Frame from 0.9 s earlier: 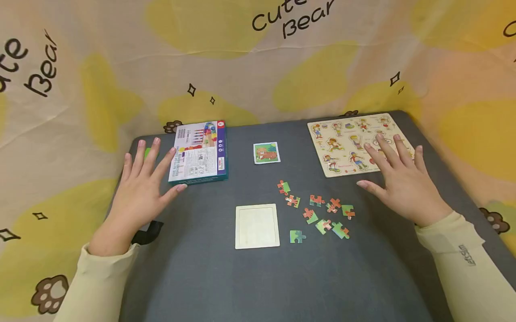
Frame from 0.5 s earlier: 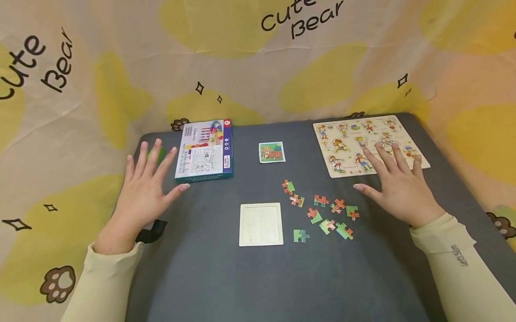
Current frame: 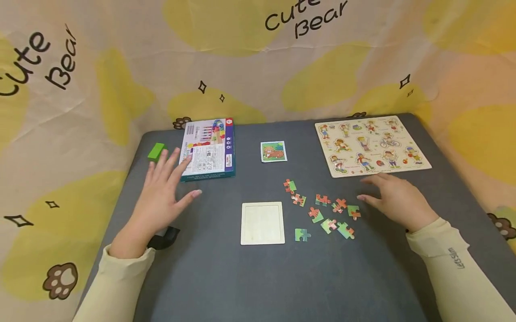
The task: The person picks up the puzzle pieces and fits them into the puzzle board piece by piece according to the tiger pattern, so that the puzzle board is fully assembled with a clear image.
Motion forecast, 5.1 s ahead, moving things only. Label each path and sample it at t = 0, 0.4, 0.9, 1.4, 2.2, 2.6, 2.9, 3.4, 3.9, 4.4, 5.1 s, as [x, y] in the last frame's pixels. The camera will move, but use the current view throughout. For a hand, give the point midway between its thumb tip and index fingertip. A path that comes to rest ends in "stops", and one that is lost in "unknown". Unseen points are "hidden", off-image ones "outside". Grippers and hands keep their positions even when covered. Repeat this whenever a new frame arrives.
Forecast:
green corner puzzle piece with orange tab: [354, 212] [354, 213] [285, 198] [259, 220] [252, 210] stops
tiger face edge puzzle piece: [298, 199] [298, 199] [298, 199] [298, 199] [298, 199] [298, 199] [298, 199] [298, 199] [298, 199] [298, 199] [282, 201]
left hand: [194, 177] [236, 218] [247, 225] stops
right hand: [356, 191] [353, 217] [286, 201] [260, 223] [250, 222] [249, 224] [258, 218] [288, 190] [289, 189] [298, 203] [276, 204]

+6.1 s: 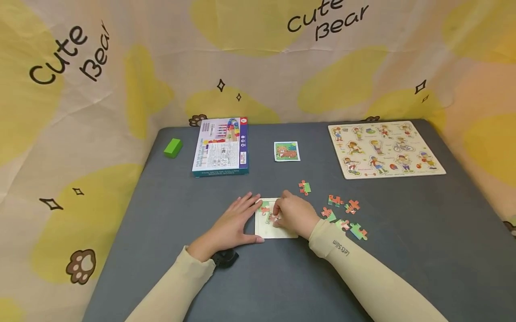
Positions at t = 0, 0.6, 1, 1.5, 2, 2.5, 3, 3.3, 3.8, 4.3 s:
orange cross-shaped puzzle piece: [352, 207] [352, 207] [352, 207] [352, 207] [349, 209] [347, 211] [343, 197] [313, 195] [277, 210] [274, 215]
right hand: [271, 223] [261, 222] [261, 221] [259, 220] [322, 198] [349, 214] [340, 203] [310, 196] [274, 209] [269, 214]

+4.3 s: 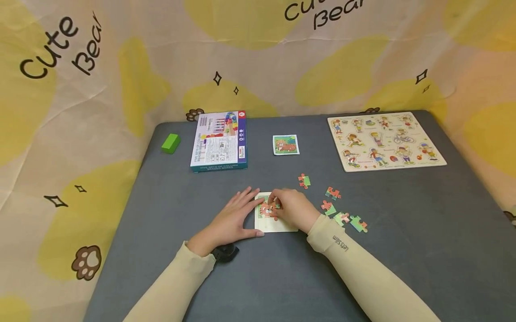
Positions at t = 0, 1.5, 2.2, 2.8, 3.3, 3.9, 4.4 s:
green and orange corner puzzle piece: [328, 207] hidden [328, 208] [301, 214] [290, 221] stops
right hand: [268, 209] [312, 224] [327, 213] [299, 215] [285, 219] [281, 221] [282, 223]

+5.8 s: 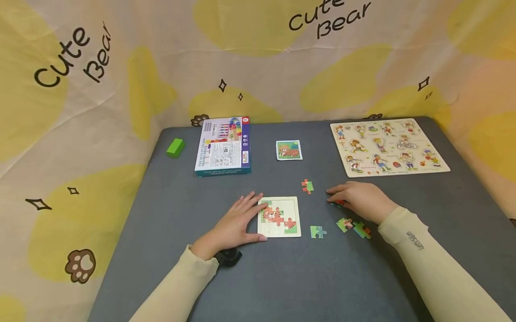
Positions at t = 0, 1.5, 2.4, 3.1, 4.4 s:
orange and teal edge puzzle piece: [337, 199] [286, 211] [286, 215] [289, 215] [284, 215]
right hand: [334, 203] [282, 211] [279, 229] [284, 217] [281, 229]

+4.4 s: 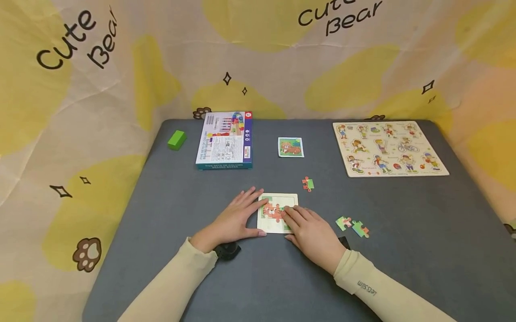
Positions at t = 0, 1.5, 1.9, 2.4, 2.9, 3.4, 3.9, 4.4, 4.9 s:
green and blue corner puzzle piece: hidden hidden hidden [315, 229] [313, 227] [291, 194] [289, 198] [288, 200] [289, 203]
right hand: [281, 226] [280, 231] [289, 237] [318, 238] [310, 228] [285, 196] [281, 199] [285, 208] [306, 184]

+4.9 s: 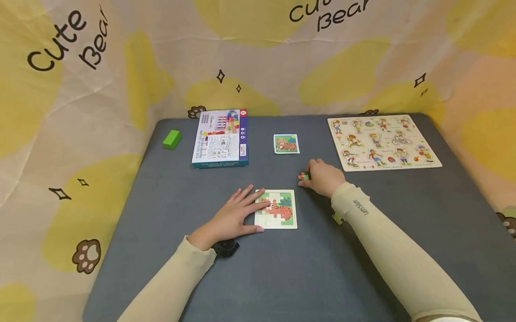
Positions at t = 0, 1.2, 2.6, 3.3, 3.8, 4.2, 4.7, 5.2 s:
orange and light green edge puzzle piece: [304, 177] [284, 190] [277, 202] [278, 202] [274, 214] [274, 218] stops
right hand: [302, 180] [280, 190] [272, 204] [272, 202] [273, 217] [269, 216] [274, 222] [275, 226]

